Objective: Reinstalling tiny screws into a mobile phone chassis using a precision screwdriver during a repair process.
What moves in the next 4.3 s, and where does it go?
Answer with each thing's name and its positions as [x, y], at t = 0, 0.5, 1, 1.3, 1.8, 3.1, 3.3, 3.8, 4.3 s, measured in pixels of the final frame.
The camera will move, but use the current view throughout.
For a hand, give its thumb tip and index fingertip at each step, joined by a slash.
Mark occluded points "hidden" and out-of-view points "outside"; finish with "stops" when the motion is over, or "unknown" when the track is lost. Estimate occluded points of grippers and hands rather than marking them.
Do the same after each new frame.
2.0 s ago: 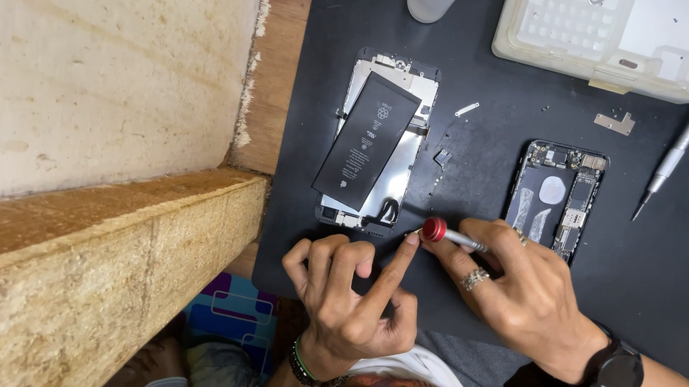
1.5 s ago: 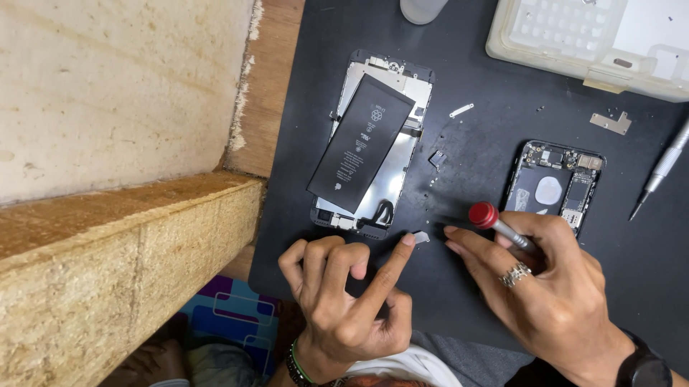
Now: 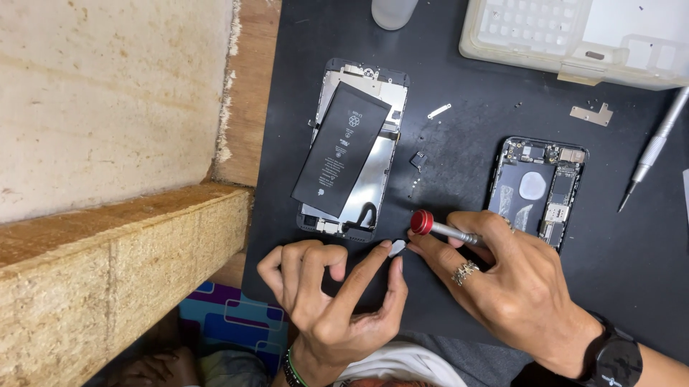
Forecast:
red-capped precision screwdriver: [452, 232] [561, 252] [649, 222] outside outside outside outside outside outside
left hand: [392, 254]/[388, 245] [393, 244]/[386, 239] [401, 250]/[388, 248] [371, 281]/[379, 245] [353, 323]/[367, 296] [572, 161]/[559, 158] [577, 142]/[572, 138] [534, 118]/[544, 158] [541, 124]/[546, 161]
right hand: [415, 244]/[437, 238] [485, 258]/[499, 235] [608, 260]/[607, 238] [679, 239]/[639, 214] outside outside outside outside outside

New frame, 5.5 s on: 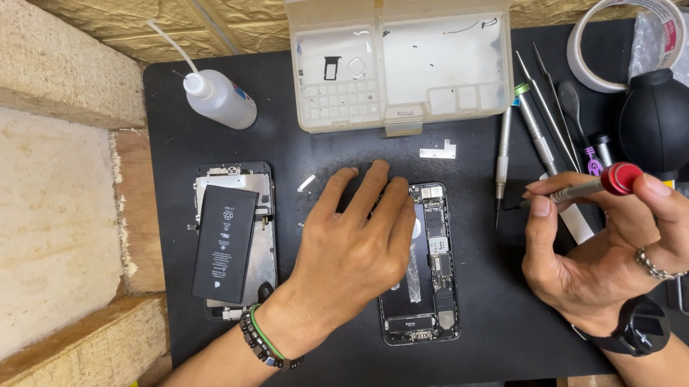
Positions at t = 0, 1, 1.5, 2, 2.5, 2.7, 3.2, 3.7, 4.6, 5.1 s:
open phone chassis: [418, 263] [418, 263] [418, 263] [418, 263] [418, 263] [418, 263] [418, 263] [421, 264] [444, 290] [437, 273]
left hand: [391, 195]/[396, 212] [384, 198]/[394, 216] [377, 199]/[392, 221] [381, 196]/[393, 219] [386, 196]/[395, 222] [385, 194]/[394, 222] [399, 189]/[409, 203] [475, 333]/[450, 176] outside/[488, 204] [457, 373]/[475, 199]
right hand: [546, 193]/[603, 178] [542, 194]/[588, 177] [547, 193]/[594, 175] [544, 195]/[587, 182] [546, 193]/[591, 178] [544, 195]/[588, 181] [545, 194]/[627, 185] [539, 193]/[617, 176] [546, 191]/[630, 174] [547, 192]/[644, 178]

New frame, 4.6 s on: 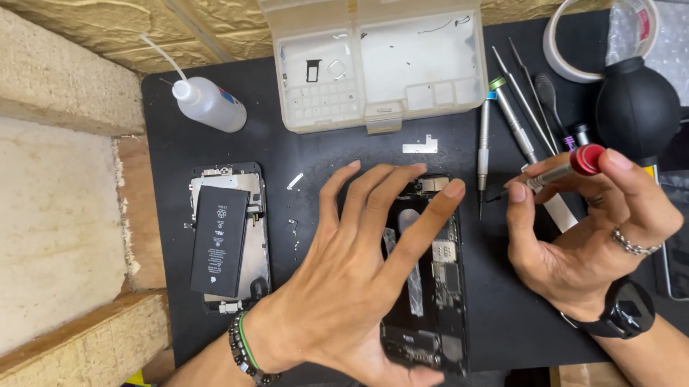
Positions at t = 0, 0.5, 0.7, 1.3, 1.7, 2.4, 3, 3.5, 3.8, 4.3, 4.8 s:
red-capped precision screwdriver: [548, 177] [547, 179] [548, 179] [533, 165] [445, 138] [444, 147] [442, 155] [440, 157] [436, 158] [408, 166] [407, 170]
open phone chassis: [424, 277] [419, 262] [409, 251] [392, 249] stops
left hand: [445, 383]/[449, 189] [436, 355]/[436, 184] [417, 328]/[422, 176] [339, 193]/[362, 178] [334, 184]/[348, 182] [187, 168]/[241, 163] [172, 171]/[225, 170] [171, 174]/[222, 170] [174, 175]/[223, 172] [167, 166]/[227, 170] [147, 163]/[215, 163]
right hand: [519, 180]/[590, 158] [520, 180]/[601, 161] [518, 179]/[591, 157] [493, 177]/[574, 127] [412, 152]/[472, 110] [417, 154]/[476, 122] [414, 162]/[475, 134] [413, 157]/[471, 135] [414, 160]/[473, 140] [392, 177]/[432, 155] [405, 171]/[440, 173]

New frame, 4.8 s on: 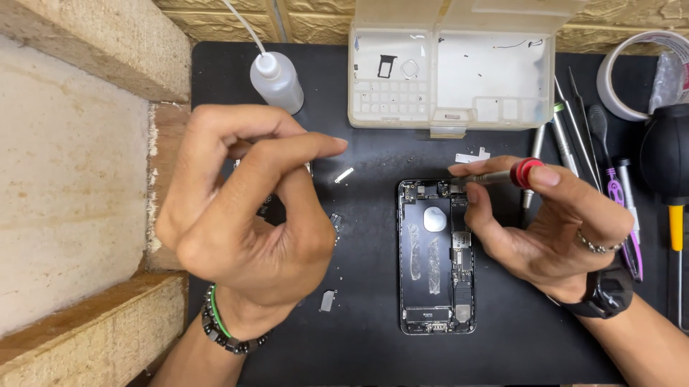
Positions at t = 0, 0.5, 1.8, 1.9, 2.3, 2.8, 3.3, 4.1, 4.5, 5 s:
red-capped precision screwdriver: [496, 177] [499, 182] [511, 175] [511, 173] [506, 175] [525, 168] [520, 163] [491, 181] [499, 174] [499, 179]
left hand: [260, 132]/[337, 142] [236, 143]/[313, 144] [243, 137]/[319, 141] [246, 138]/[320, 141] [253, 140]/[325, 138] [255, 142]/[324, 139] [252, 148]/[322, 138] [278, 142]/[344, 145] stops
right hand: [476, 178]/[561, 184] [466, 179]/[560, 184] [486, 170]/[562, 174] [494, 175]/[564, 174] [482, 176]/[557, 171] [490, 164]/[589, 168] [483, 161]/[553, 148] [457, 182]/[546, 182] [470, 178]/[548, 169] [468, 183]/[551, 179]

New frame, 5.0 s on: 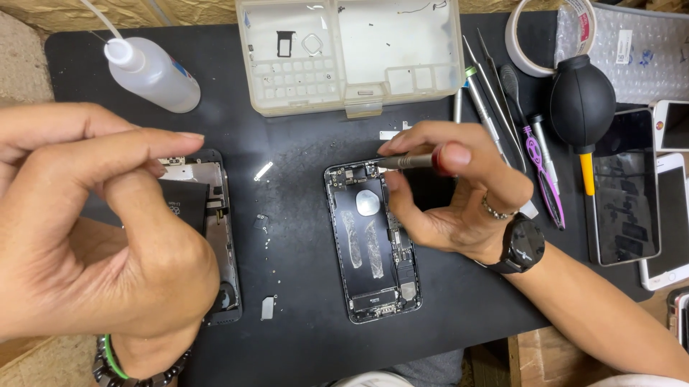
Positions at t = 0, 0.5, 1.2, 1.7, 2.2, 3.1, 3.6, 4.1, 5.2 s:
red-capped precision screwdriver: [410, 161] [405, 161] [410, 154] [419, 140] [421, 143] [431, 141] [416, 184] [356, 286] [308, 321]
left hand: [134, 161]/[215, 157] [125, 161]/[207, 157] [104, 138]/[192, 132] [92, 146]/[178, 131] [96, 148]/[180, 132] [82, 148]/[180, 136] [9, 199]/[118, 184] [57, 363]/[100, 380] outside/[261, 361]
right hand: [386, 168]/[453, 158] [382, 164]/[447, 160] [392, 153]/[454, 143] [400, 148]/[458, 126] [398, 150]/[457, 129] [407, 145]/[481, 122] [384, 199]/[398, 195] [335, 303]/[390, 265] [304, 334]/[339, 303]

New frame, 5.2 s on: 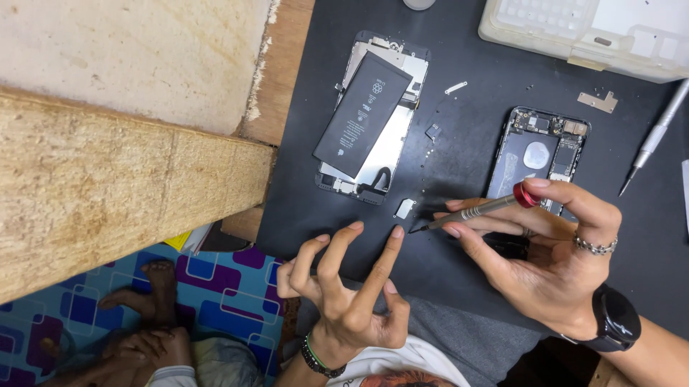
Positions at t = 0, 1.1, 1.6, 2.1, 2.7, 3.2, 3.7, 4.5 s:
red-capped precision screwdriver: [477, 211] [546, 193] outside outside outside outside outside outside
left hand: [386, 289]/[402, 236] [383, 286]/[406, 241] [454, 221]/[487, 203] [545, 124]/[565, 105] [546, 98]/[531, 119] [548, 85]/[543, 128] [529, 88]/[533, 131] [516, 11]/outside
right hand: [453, 228]/[537, 194] [518, 192]/[656, 159] outside [677, 77]/outside [655, 78]/outside [682, 72]/outside [681, 98]/outside outside

